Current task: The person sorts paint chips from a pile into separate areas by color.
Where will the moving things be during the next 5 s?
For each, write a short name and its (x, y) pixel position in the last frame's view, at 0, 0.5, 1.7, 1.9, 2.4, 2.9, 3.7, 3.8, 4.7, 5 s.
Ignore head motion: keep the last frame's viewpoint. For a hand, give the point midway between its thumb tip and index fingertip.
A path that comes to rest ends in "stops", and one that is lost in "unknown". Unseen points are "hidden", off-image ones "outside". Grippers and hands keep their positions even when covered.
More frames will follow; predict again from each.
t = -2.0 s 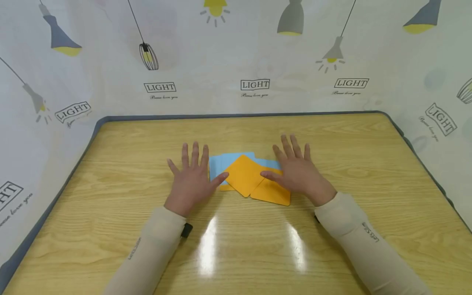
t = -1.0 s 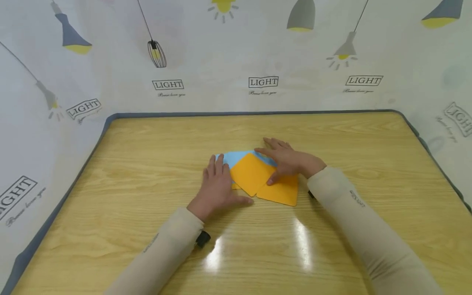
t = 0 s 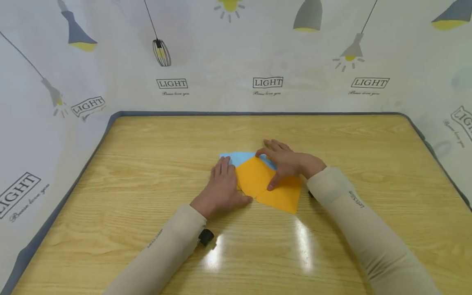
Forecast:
orange square paint chip: (255, 177) (255, 175) (252, 172) (251, 169) (253, 167) (255, 167) (259, 168) (264, 169) (339, 209) (351, 219)
left hand: (243, 179) (243, 178) (238, 174) (238, 170) (241, 167) (241, 170) (246, 172) (250, 173) (318, 204) (329, 213)
right hand: (261, 170) (260, 168) (264, 168) (264, 165) (266, 163) (266, 161) (273, 165) (279, 166) (356, 209) (366, 219)

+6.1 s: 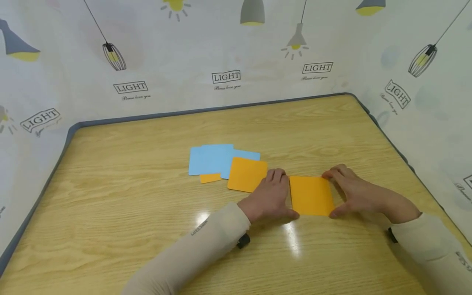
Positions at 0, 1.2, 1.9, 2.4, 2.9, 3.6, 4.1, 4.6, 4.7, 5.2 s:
orange square paint chip: (311, 196) (297, 196) stops
left hand: (291, 194) (235, 171) (236, 172) (238, 172) (240, 173) (236, 173) (236, 176) stops
right hand: (321, 193) (265, 174) (262, 178) (260, 180) stops

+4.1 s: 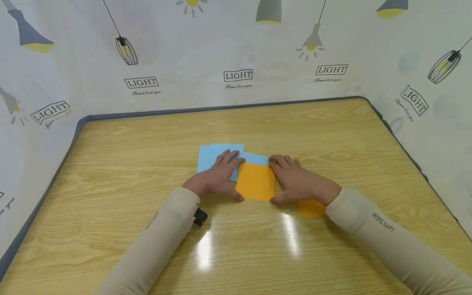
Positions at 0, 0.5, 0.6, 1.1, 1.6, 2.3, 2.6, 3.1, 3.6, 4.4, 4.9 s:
orange square paint chip: (256, 181) (256, 185) (256, 185) (256, 184) (254, 181) (259, 176) (265, 172) (303, 175) (345, 186) (343, 197) (339, 199)
left hand: (245, 176) (245, 178) (245, 178) (244, 178) (244, 178) (246, 173) (250, 170) (281, 170) (311, 181) (311, 191) (310, 192)
right hand: (269, 180) (269, 181) (269, 182) (269, 182) (268, 179) (272, 176) (278, 172) (311, 173) (344, 183) (340, 193) (338, 193)

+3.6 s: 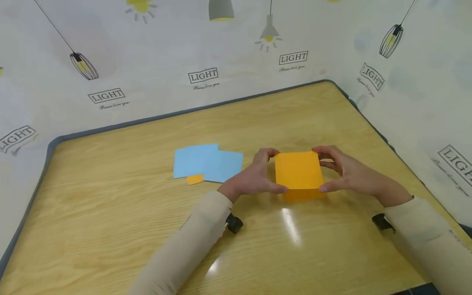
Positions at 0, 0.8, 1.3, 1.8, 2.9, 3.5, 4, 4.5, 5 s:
orange square paint chip: (299, 170) (301, 180) (296, 182) (265, 182) stops
left hand: (281, 169) (284, 179) (284, 180) (257, 156) (208, 162) (210, 162) stops
right hand: (312, 167) (312, 177) (310, 178) (289, 155) (237, 156) (236, 166) (234, 167) stops

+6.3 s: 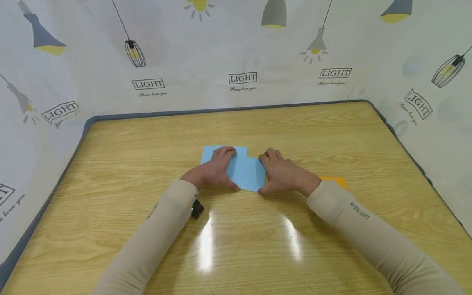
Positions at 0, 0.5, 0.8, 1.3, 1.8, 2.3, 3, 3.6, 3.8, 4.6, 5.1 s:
light blue square paint chip: (249, 174) (248, 174) (247, 172) (249, 167) (248, 162) (241, 163) (201, 177) (165, 205) (161, 214) (163, 218) (170, 221)
left hand: (239, 167) (238, 169) (237, 168) (237, 166) (236, 164) (228, 163) (189, 178) (154, 206) (150, 216) (153, 216) (167, 200)
right hand: (258, 172) (260, 172) (260, 172) (262, 167) (261, 160) (256, 161) (220, 173) (184, 197) (180, 206) (182, 211) (203, 188)

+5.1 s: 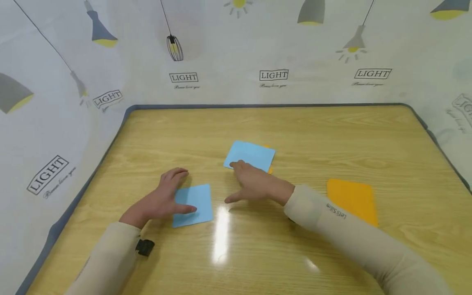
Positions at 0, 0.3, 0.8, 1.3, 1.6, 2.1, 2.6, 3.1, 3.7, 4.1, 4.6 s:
left hand: (195, 188) (214, 174) (244, 159) (247, 154) (246, 155) unknown
right hand: (229, 179) (250, 165) (275, 154) (274, 163) (271, 164) (269, 164) (270, 161) (269, 160) (270, 161) (271, 158) (269, 151)

